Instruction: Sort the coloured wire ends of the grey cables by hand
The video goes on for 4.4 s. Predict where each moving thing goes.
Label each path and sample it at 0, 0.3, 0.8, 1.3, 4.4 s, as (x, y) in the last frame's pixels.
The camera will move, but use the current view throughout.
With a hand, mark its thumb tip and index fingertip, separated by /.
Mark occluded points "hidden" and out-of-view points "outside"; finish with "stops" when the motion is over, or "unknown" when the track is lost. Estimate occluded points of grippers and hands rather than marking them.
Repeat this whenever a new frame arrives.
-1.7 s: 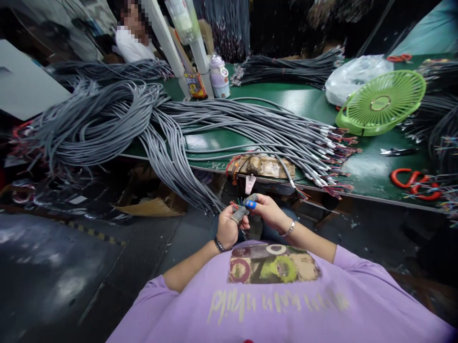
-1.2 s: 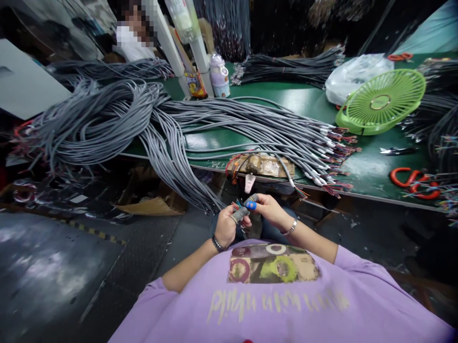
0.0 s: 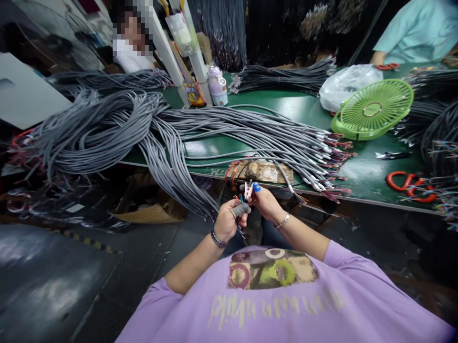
left hand: (247, 204)/(247, 209) (250, 205)/(249, 210) (241, 206)/(241, 210) (243, 204)/(242, 207) (218, 163)/(213, 147)
right hand: (255, 184)/(246, 193) (253, 179)/(244, 187) (251, 183)/(246, 190) (253, 180)/(245, 188) (274, 216)/(271, 216)

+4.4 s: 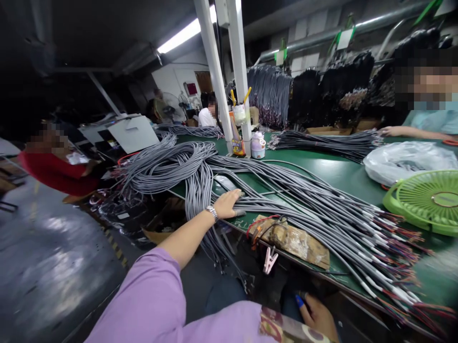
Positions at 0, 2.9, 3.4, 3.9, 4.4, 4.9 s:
bunch of grey cables with white sleeves and coloured wire ends: (315, 225) (364, 210) outside outside (235, 296) (242, 289)
left hand: (245, 212)/(244, 195) (315, 195)/(322, 188) (397, 316)/(417, 310) outside outside (257, 322)/(258, 337)
right hand: (300, 303)/(296, 300) (301, 295)/(303, 303) (305, 302)/(307, 305) unknown

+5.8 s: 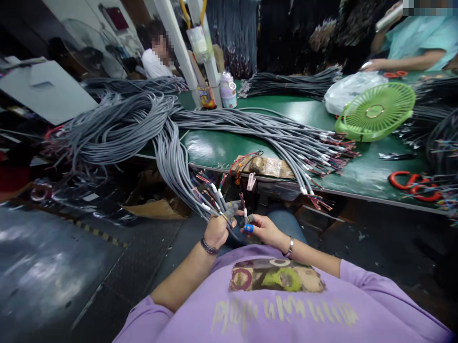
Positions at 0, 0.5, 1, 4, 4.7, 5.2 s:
red-handled scissors: (413, 185) (413, 185) (413, 185) (375, 183) (290, 230) (276, 214)
bunch of grey cables with white sleeves and coloured wire ends: (221, 210) (231, 206) (234, 206) (235, 217) (235, 217) (239, 219)
left hand: (239, 206)/(241, 206) (246, 206)/(248, 211) (250, 211)/(250, 216) (265, 227)/(257, 231) (251, 221)/(248, 226) (252, 225)/(249, 230)
right hand: (244, 228)/(244, 227) (243, 232)/(241, 229) (244, 205)/(249, 206) (384, 189)/(389, 179) (275, 231)/(276, 217) (261, 213)/(265, 203)

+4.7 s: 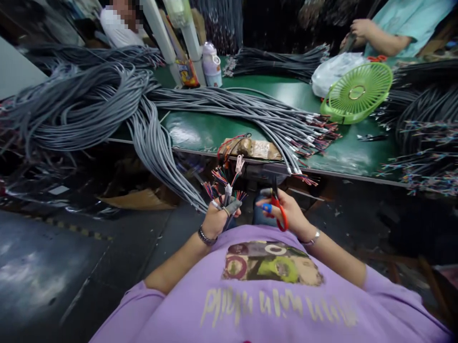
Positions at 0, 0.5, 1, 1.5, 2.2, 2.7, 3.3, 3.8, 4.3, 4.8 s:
red-handled scissors: (277, 207) (263, 192) (261, 195) (263, 192) (255, 206) (262, 212) (265, 212) (259, 208) (254, 212) (253, 213)
right hand: (263, 208)/(264, 196) (250, 193)/(254, 184) (248, 196)/(251, 186) (249, 189)/(251, 179) (243, 204)/(243, 192) (257, 213)/(257, 200) (262, 212)/(261, 201) (255, 210)/(256, 197) (249, 215)/(251, 206) (249, 215)/(253, 210)

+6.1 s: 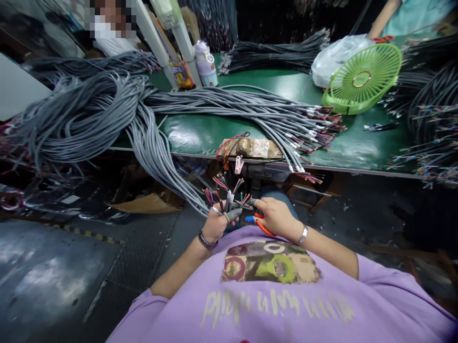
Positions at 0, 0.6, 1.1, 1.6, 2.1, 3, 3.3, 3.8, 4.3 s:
red-handled scissors: (258, 216) (257, 215) (329, 163) (347, 137) (359, 136) stops
bunch of grey cables with white sleeves and coloured wire ends: (227, 204) (225, 203) (222, 203) (218, 204) (214, 202) (225, 193) stops
left hand: (242, 210)/(237, 213) (240, 209)/(237, 210) (238, 208)/(236, 206) (235, 209)/(232, 207) (232, 204)/(233, 206) (241, 197)/(243, 202) (238, 193)/(239, 199) stops
right hand: (251, 218)/(257, 211) (249, 216)/(257, 212) (324, 165)/(330, 146) (348, 141)/(356, 137) (309, 166)/(309, 156) (237, 192)/(242, 194) (237, 190)/(241, 192) stops

